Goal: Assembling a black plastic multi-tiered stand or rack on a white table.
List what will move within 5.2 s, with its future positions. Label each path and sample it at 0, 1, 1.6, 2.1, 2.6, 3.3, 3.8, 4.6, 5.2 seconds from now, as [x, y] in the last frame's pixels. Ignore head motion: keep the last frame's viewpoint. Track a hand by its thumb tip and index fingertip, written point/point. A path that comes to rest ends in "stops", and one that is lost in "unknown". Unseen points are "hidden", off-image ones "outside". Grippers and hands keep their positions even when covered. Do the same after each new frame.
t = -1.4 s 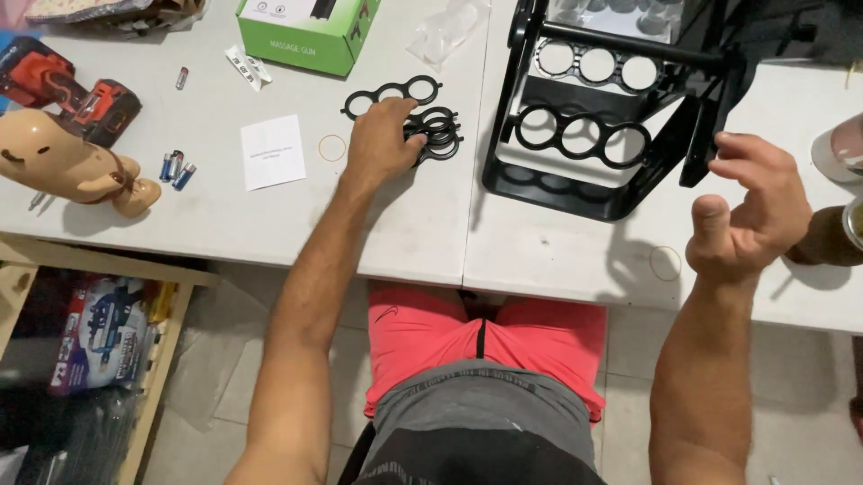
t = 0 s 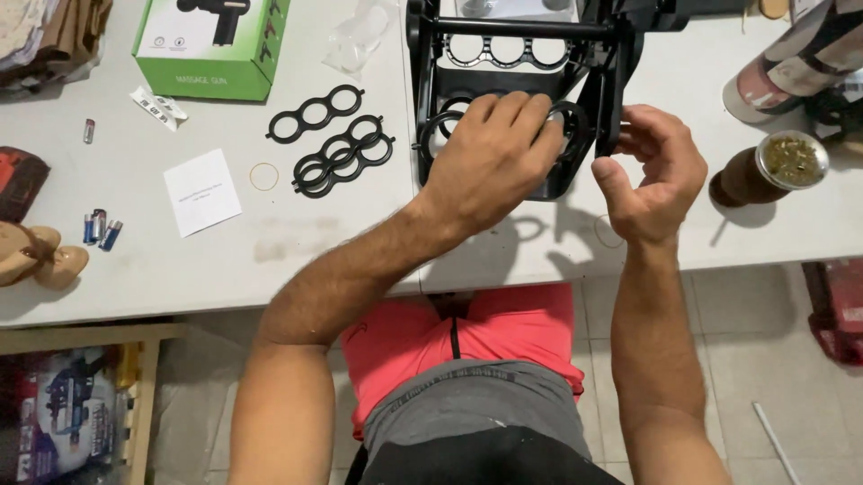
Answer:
black plastic three-ring holder: [504, 133] [508, 132] [509, 126] [511, 129] [510, 129] [514, 119] [512, 122] [515, 121] [522, 116]
left hand: [541, 128]/[544, 129] [537, 130]/[540, 135] [550, 127]/[549, 137] [445, 161]/[444, 111] [442, 147]/[422, 125] [424, 144]/[434, 120] [422, 135]/[435, 107] [427, 134]/[438, 107] [451, 154]/[427, 117]
right hand: [600, 156]/[632, 112] [589, 145]/[614, 121] [593, 144]/[613, 121] [459, 162]/[454, 105] [478, 122]/[488, 120] [490, 116]/[505, 132] [488, 120]/[506, 136] [490, 121]/[506, 133] [490, 117]/[510, 126]

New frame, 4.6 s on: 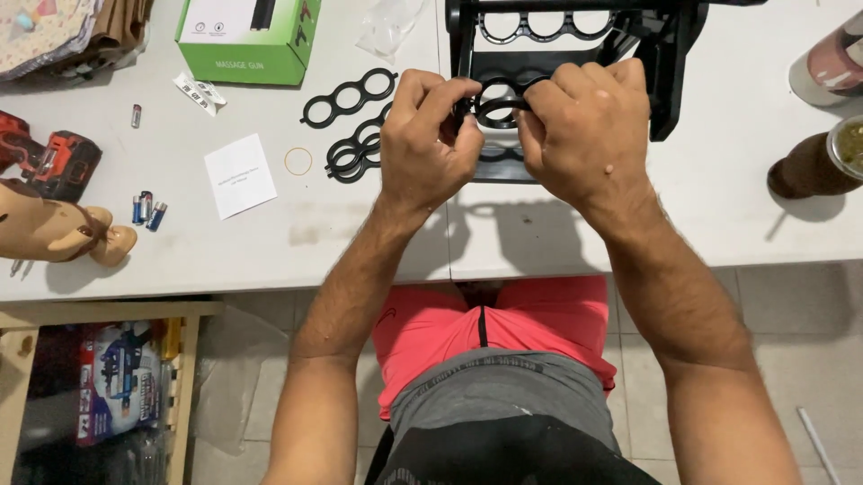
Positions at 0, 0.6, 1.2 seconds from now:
left hand: [462, 117]/[476, 89] [486, 138]/[463, 99] [478, 149]/[467, 107]

